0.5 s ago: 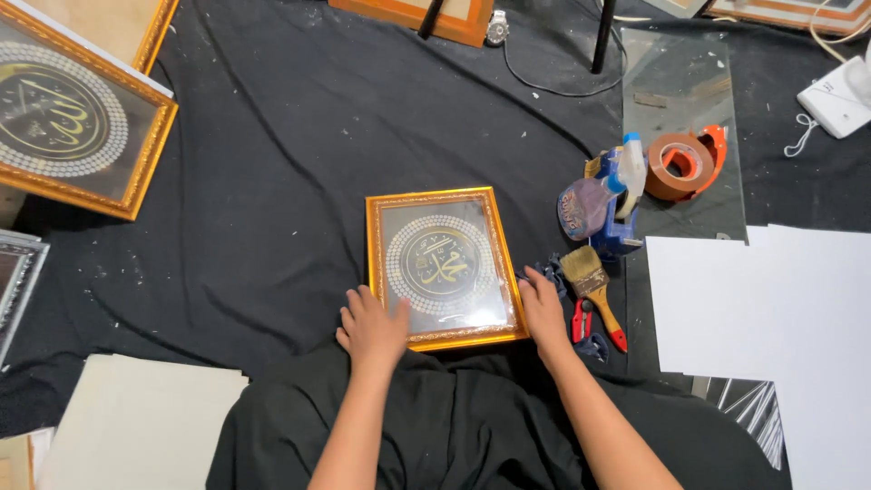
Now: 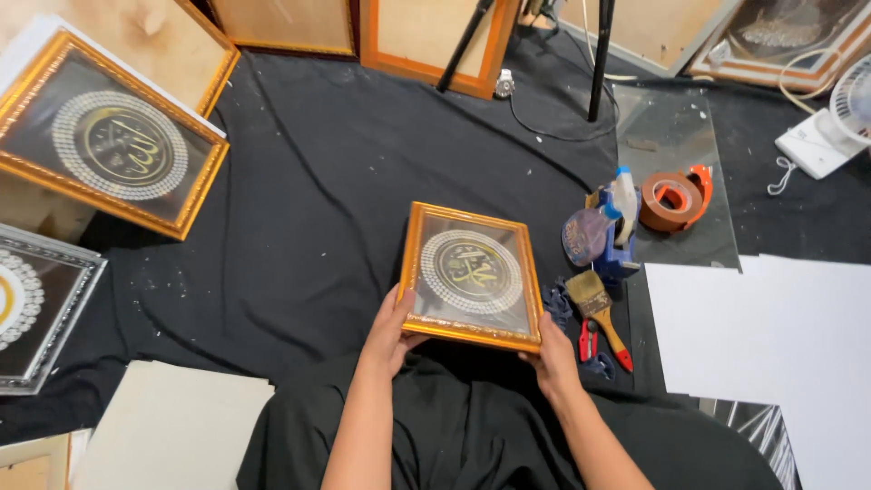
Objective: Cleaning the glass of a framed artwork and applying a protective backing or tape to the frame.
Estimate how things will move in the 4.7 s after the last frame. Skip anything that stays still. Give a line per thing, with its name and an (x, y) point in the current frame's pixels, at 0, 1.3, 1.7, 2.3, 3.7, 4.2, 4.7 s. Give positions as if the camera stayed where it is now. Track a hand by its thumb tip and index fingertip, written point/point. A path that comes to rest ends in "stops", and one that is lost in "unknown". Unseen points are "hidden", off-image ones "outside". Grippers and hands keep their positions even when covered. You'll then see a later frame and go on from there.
gold-framed calligraphy artwork: (471, 276) hidden (297, 324) (159, 227) (108, 151) stops
silver-framed calligraphy artwork: (27, 308) (27, 308) (27, 308) (27, 308) (27, 308) outside outside
right hand: (545, 310)/(534, 316) (481, 345)/(430, 348) (373, 294)/(347, 313) (315, 233)/(329, 211) (329, 297)/(330, 268) stops

